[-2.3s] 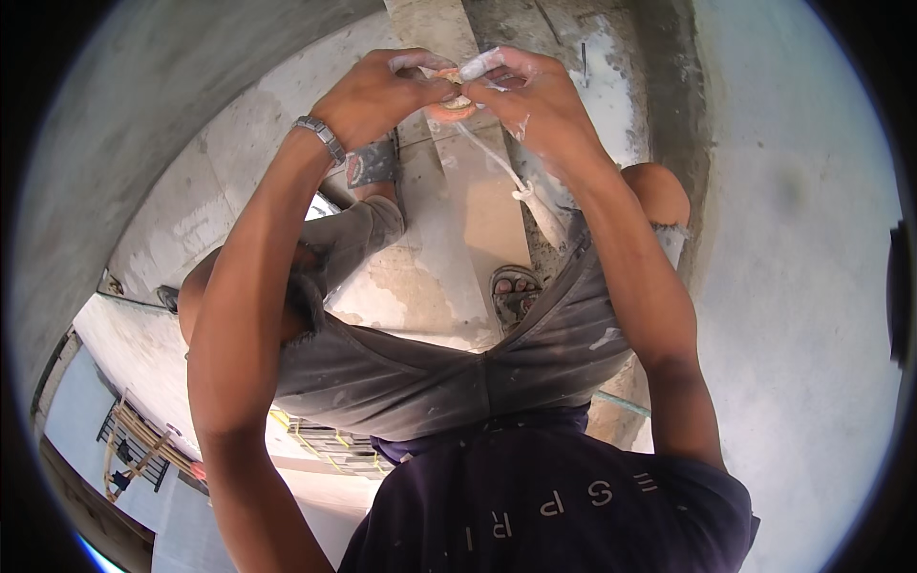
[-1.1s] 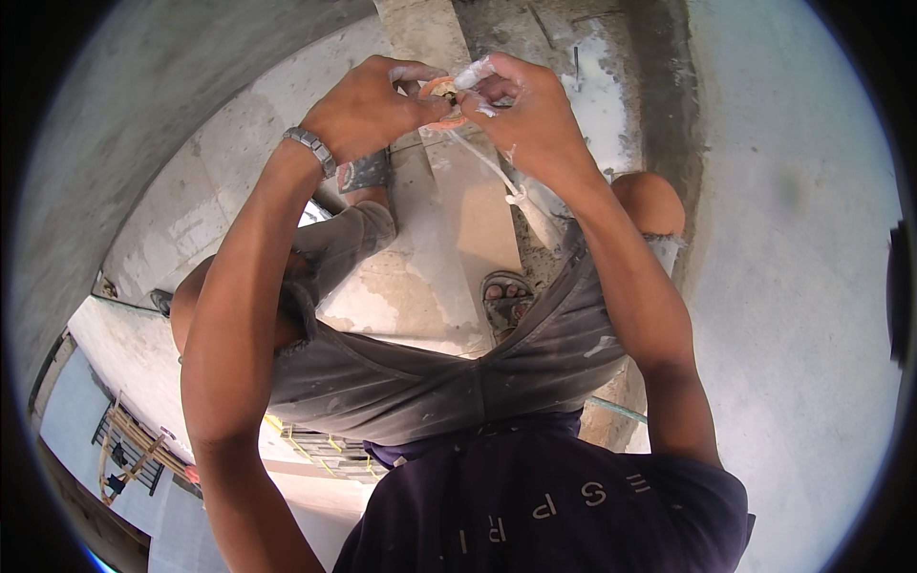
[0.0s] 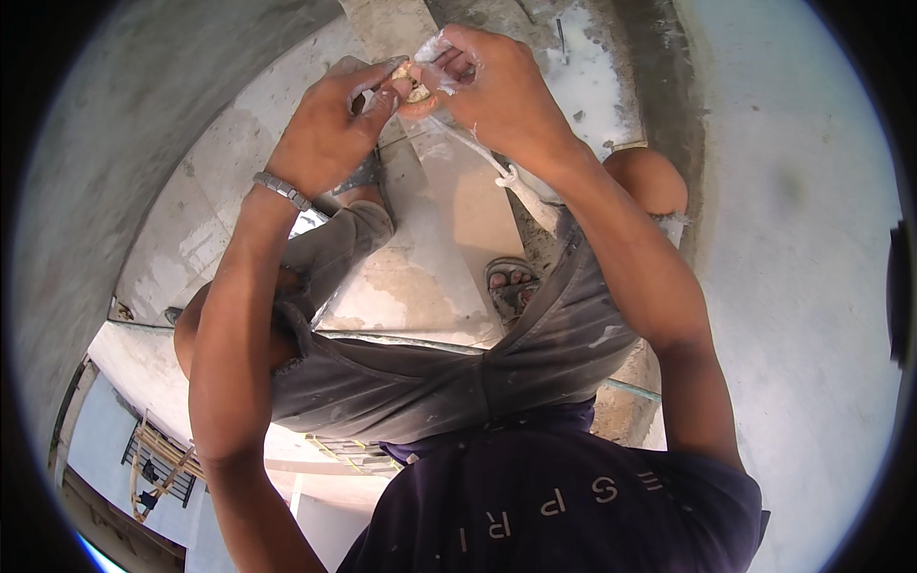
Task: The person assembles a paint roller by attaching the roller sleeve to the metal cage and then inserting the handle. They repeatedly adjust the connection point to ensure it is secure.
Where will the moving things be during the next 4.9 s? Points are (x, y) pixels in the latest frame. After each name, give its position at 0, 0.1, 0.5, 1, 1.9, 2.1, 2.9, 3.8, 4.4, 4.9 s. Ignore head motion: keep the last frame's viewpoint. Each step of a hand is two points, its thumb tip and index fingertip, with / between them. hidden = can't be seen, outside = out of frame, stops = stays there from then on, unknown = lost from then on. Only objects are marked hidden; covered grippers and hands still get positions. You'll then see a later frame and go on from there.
orange paint roller sleeve: (418, 107) (420, 110) (417, 109) (419, 114) (438, 122) (435, 126) (441, 121) (441, 121) (420, 92) (416, 82)
paint roller frame with wire cage and handle: (480, 150) (479, 152) (480, 151) (479, 156) (451, 172) (451, 175) (459, 173) (440, 177) (440, 170) (431, 167)
small round roller end cap: (411, 83) (412, 84) (408, 85) (414, 95) (436, 102) (433, 105) (440, 99) (431, 97) (417, 71) (413, 58)
left hand: (393, 93)/(392, 67) (396, 91)/(391, 67) (399, 90)/(387, 69) (393, 94)/(395, 71) (413, 101)/(428, 75) (416, 98)/(423, 78) (432, 94)/(430, 79) (437, 104)/(425, 78) (400, 68)/(412, 55) (391, 65)/(387, 47)
right hand: (417, 79)/(434, 65) (417, 78)/(432, 67) (420, 87)/(428, 72) (427, 95)/(435, 77) (443, 107)/(452, 90) (443, 108)/(450, 90) (448, 100)/(459, 84) (449, 98)/(461, 86) (426, 90)/(431, 57) (426, 76)/(419, 47)

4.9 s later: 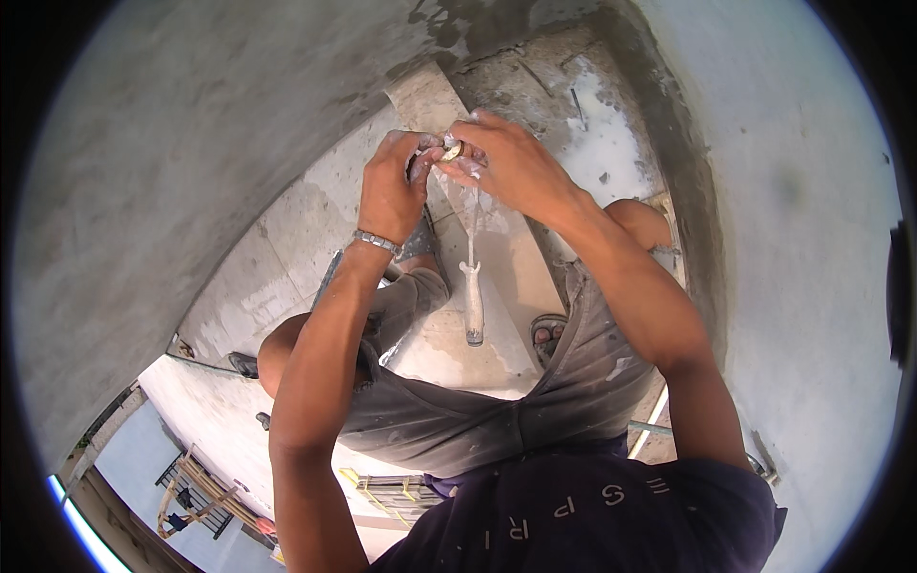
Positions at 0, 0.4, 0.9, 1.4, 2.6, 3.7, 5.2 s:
orange paint roller sleeve: (454, 169) (457, 164) (461, 158) (455, 158) (455, 152) (494, 166) (480, 22)
paint roller frame with wire cage and handle: (471, 236) (463, 237) (449, 232) (444, 233) (448, 229) (458, 227) (540, 72)
small round roller end cap: (450, 150) (450, 134) (449, 141) (439, 148) (445, 143) (473, 154) (432, 32)
left hand: (434, 157)/(430, 142) (434, 160)/(431, 147) (437, 160)/(427, 145) (444, 164)/(423, 148) (443, 161)/(436, 140) (495, 166)/(468, 137) (413, 48)/(413, 25)
right hand: (461, 164)/(453, 141) (454, 165)/(458, 153) (470, 160)/(475, 123) (459, 175)/(473, 138) (475, 167)/(475, 152) (415, 266)/(434, 272) (559, 124)/(554, 121)

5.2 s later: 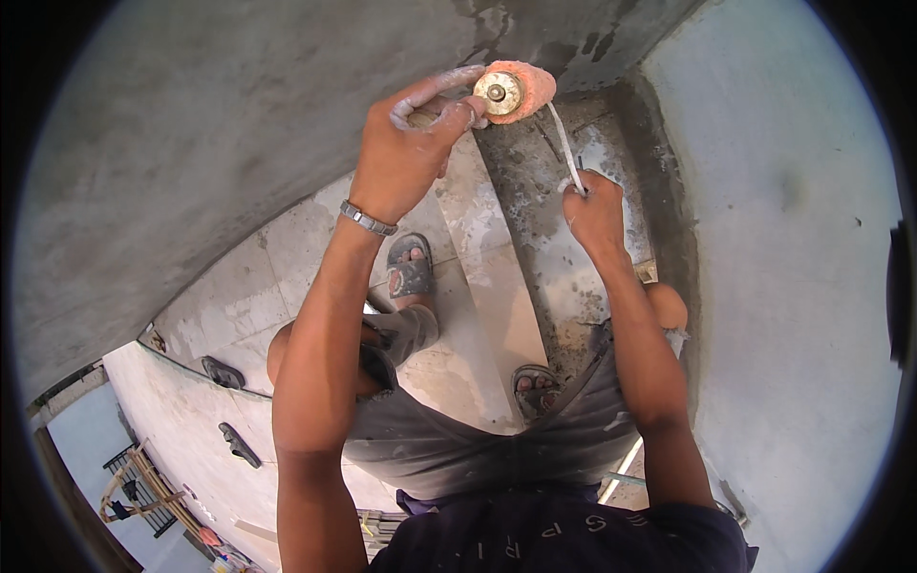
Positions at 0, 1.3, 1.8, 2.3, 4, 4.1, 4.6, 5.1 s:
orange paint roller sleeve: (527, 89) (523, 85) (533, 72) (575, 56) (347, 167) (305, 177) (233, 203) (238, 218)
paint roller frame with wire cage and handle: (563, 140) (602, 127) (618, 119) (666, 123) (413, 242) (393, 258) (546, 191) (509, 169)
small round roller end cap: (496, 93) (452, 100) (448, 91) (418, 140) hidden hidden hidden hidden
left hand: (479, 104)/(478, 82) (441, 117)/(430, 102) (453, 115)/(436, 74) (419, 89)/(425, 74) (318, 118)/(326, 129) (291, 127)/(301, 135) (212, 184)/(228, 184) (200, 159)/(217, 161)
right hand: (573, 191)/(567, 187) (571, 181)/(580, 184) (578, 171)/(587, 186) (585, 160)/(594, 178) (412, 267)/(444, 277) (421, 301)/(455, 304) (625, 250)/(643, 284) (578, 197)/(589, 244)

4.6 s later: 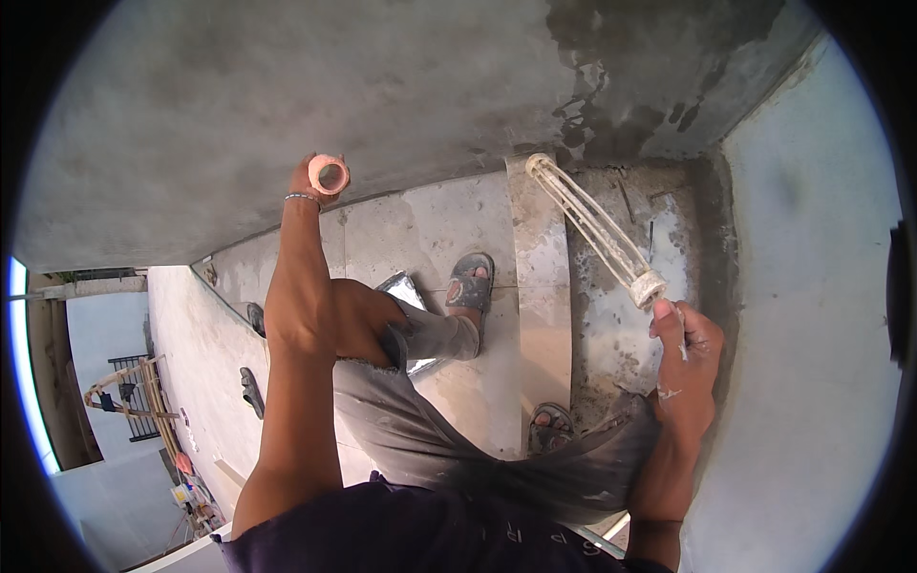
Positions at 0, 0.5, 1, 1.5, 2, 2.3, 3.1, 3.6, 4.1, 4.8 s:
orange paint roller sleeve: (328, 175) (333, 187) (329, 204) (277, 350) (370, 340) (400, 330) (380, 319) (357, 306) hidden hidden
paint roller frame with wire cage and handle: (602, 236) (575, 210) (493, 190) (403, 231) (393, 259) (380, 257) (400, 212) (391, 246) (411, 255) (416, 259)
small round roller end cap: hidden hidden hidden hidden hidden hidden (363, 254) (348, 277) (343, 284) hidden
left hand: (313, 153)/(328, 158) (311, 126)/(326, 134) (300, 164)/(286, 168) (241, 364)/(254, 375) (345, 361)/(367, 368) (386, 352)/(399, 374) (341, 218)/(368, 201) (326, 246)/(349, 237) (334, 259)/(352, 244) (354, 261)/(362, 239)
right hand: (658, 303)/(669, 340) (627, 247)/(629, 293) (523, 212)/(554, 256) (425, 233)/(457, 267) (440, 236)/(467, 265) (403, 220)/(438, 243) (470, 209)/(481, 236) (486, 255)/(493, 238) (577, 280)/(577, 256) (546, 316)/(569, 277)

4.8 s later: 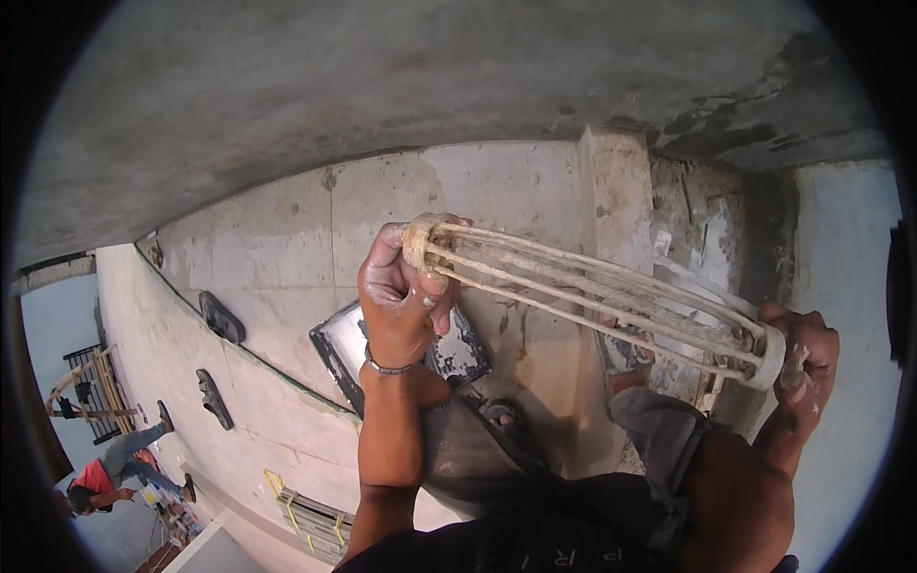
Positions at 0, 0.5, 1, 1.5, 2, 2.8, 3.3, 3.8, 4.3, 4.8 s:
paint roller frame with wire cage and handle: (602, 294) (624, 298) (638, 280) (620, 284) (619, 300) (626, 262) (618, 296) (620, 308) (604, 306) (592, 291)
small round roller end cap: hidden hidden (459, 301) hidden hidden (432, 308) (434, 313) (429, 318) (436, 304) (444, 286)
left hand: (438, 274)/(433, 225) (446, 263)/(447, 226) (449, 251)/(458, 217) (474, 244)/(447, 222) (473, 252)/(456, 228) (407, 254)/(412, 208) (394, 256)/(434, 201) (383, 267)/(439, 231) (425, 237)/(451, 204) (447, 219)/(476, 212)
right hand: (793, 403)/(788, 344) (804, 415)/(802, 361) (834, 378)/(810, 346) (819, 396)/(803, 382) (788, 435)/(789, 403) (811, 323)/(771, 340) (791, 356)/(776, 358) (787, 373)/(773, 372) (733, 404)/(732, 389) (706, 380)/(717, 343)

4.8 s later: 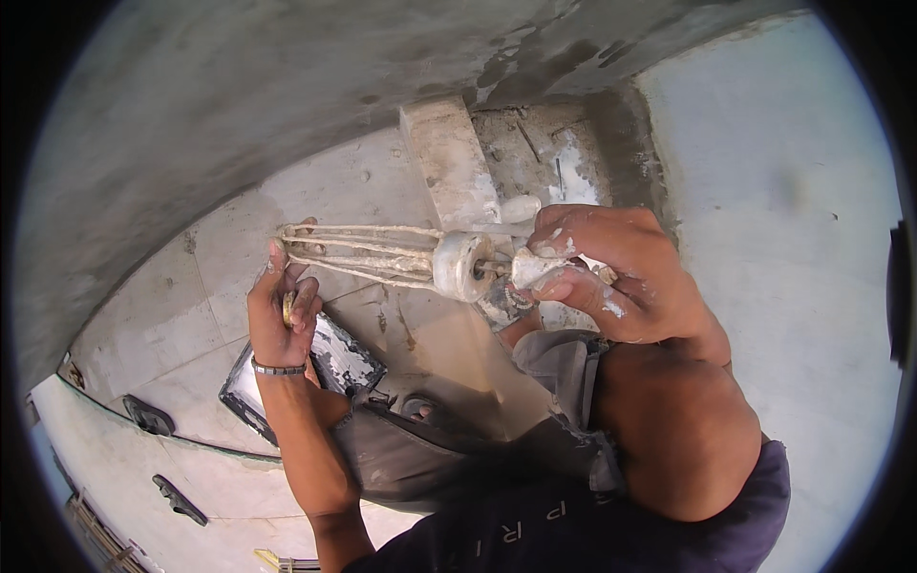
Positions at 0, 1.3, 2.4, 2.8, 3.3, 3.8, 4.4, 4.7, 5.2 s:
paint roller frame with wire cage and handle: (401, 258) (390, 266) (374, 282) (356, 293) (349, 293) (346, 287) (351, 283) stops
small round roller end cap: (289, 308) (264, 343) (256, 344) stops
left hand: (267, 245)/(297, 228) (216, 310)/(230, 244) (216, 301)/(237, 244) (222, 327)/(216, 238) (224, 332)/(210, 241) (214, 336)/(201, 248) (221, 323)/(208, 234) (220, 325)/(205, 234) (222, 310)/(206, 233)
right hand: (536, 297)/(532, 254) (578, 265)/(573, 211) (588, 291)/(574, 249) (602, 344)/(606, 289) (596, 339)/(614, 291) (603, 317)/(610, 284) (633, 293)/(604, 288) (617, 283)/(618, 287) (620, 288)/(597, 276)

